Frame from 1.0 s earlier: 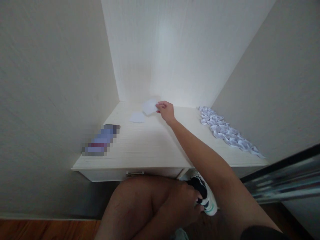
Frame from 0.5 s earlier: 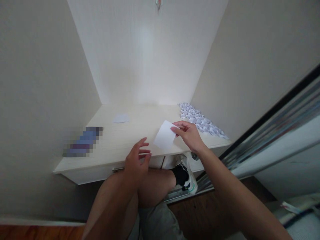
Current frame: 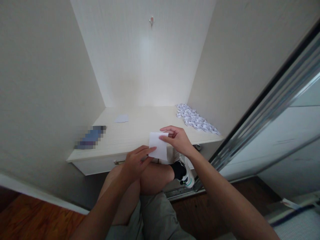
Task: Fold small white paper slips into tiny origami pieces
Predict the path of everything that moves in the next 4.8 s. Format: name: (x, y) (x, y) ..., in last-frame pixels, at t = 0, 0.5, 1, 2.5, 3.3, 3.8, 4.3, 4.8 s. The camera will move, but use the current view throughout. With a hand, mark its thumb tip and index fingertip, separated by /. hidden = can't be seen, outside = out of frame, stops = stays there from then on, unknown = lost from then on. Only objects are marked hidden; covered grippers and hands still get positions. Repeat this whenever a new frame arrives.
white paper slip: (158, 145) (136, 132) (134, 131) (126, 134) (138, 131) stops
left hand: (149, 154)/(156, 148) (136, 138)/(136, 138) (133, 139)/(132, 138) (121, 126)/(120, 133) (113, 181)/(114, 178) (108, 187)/(111, 182) (103, 190)/(107, 181) (105, 192)/(110, 182)
right hand: (159, 137)/(158, 131) (163, 133)/(163, 136) (163, 134)/(163, 138) (161, 136)/(163, 133) (136, 128)/(136, 129) stops

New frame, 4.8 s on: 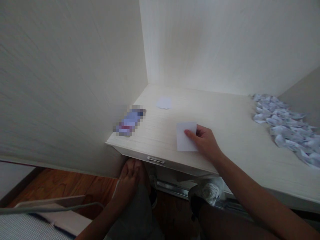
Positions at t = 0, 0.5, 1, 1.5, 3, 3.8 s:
left hand: (135, 176)/(140, 168) (140, 174)/(142, 163) (143, 175)/(141, 161) (143, 178)/(144, 166) (142, 166)/(143, 161) (141, 166)/(141, 161)

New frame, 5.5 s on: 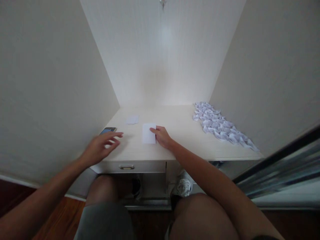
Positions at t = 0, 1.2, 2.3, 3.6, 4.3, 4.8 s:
left hand: (123, 144)/(126, 137) (155, 123)/(154, 124) (155, 123)/(153, 121) (155, 124)/(155, 122) stops

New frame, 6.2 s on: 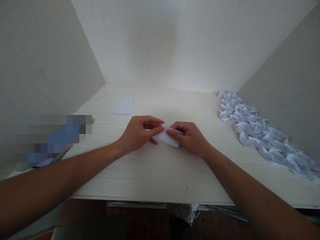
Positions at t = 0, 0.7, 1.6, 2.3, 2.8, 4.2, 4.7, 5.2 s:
white paper slip: (168, 137) (170, 135) (171, 134) (169, 134) (168, 135) (168, 130) (168, 128) (169, 128)
left hand: (169, 129)/(165, 123) (167, 133)/(164, 127) (165, 133)/(165, 127) (169, 139)/(167, 125) (168, 141)/(167, 120) (174, 146)/(165, 113) (173, 146)/(168, 118) (172, 143)/(168, 132)
right hand: (166, 130)/(168, 136) (166, 127)/(166, 134) (167, 127)/(170, 135) (167, 127)/(170, 134) (167, 129)/(171, 136) (167, 125)/(168, 133) (169, 123)/(170, 130) (170, 122)/(170, 129)

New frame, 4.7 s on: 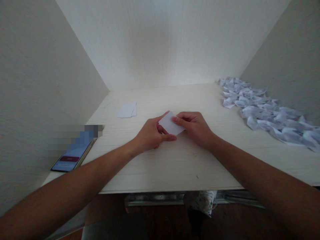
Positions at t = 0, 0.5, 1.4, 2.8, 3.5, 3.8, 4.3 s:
white paper slip: (171, 123) (172, 123) (173, 122) (174, 122) (174, 123) (168, 115) (170, 121)
left hand: (179, 139)/(171, 114) (178, 137)/(173, 127) (177, 128)/(168, 136) (170, 122)/(164, 129) (167, 124)/(170, 122) (169, 119)/(166, 121) (172, 124)/(165, 119)
right hand: (171, 118)/(174, 125) (172, 117)/(174, 123) (175, 115)/(176, 121) (175, 116)/(177, 125) (174, 118)/(173, 120) (176, 122)/(175, 117) (174, 120)/(176, 118)

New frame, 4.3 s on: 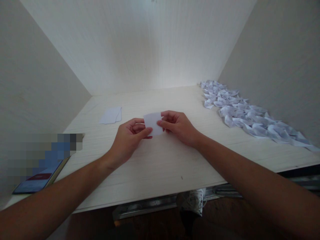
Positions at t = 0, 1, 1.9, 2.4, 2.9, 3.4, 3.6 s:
right hand: (156, 123)/(159, 120) (155, 127)/(154, 118) (154, 125)/(155, 118) (151, 128)/(154, 121) (153, 124)/(154, 117) (153, 126)/(154, 121) (154, 127)/(155, 120)

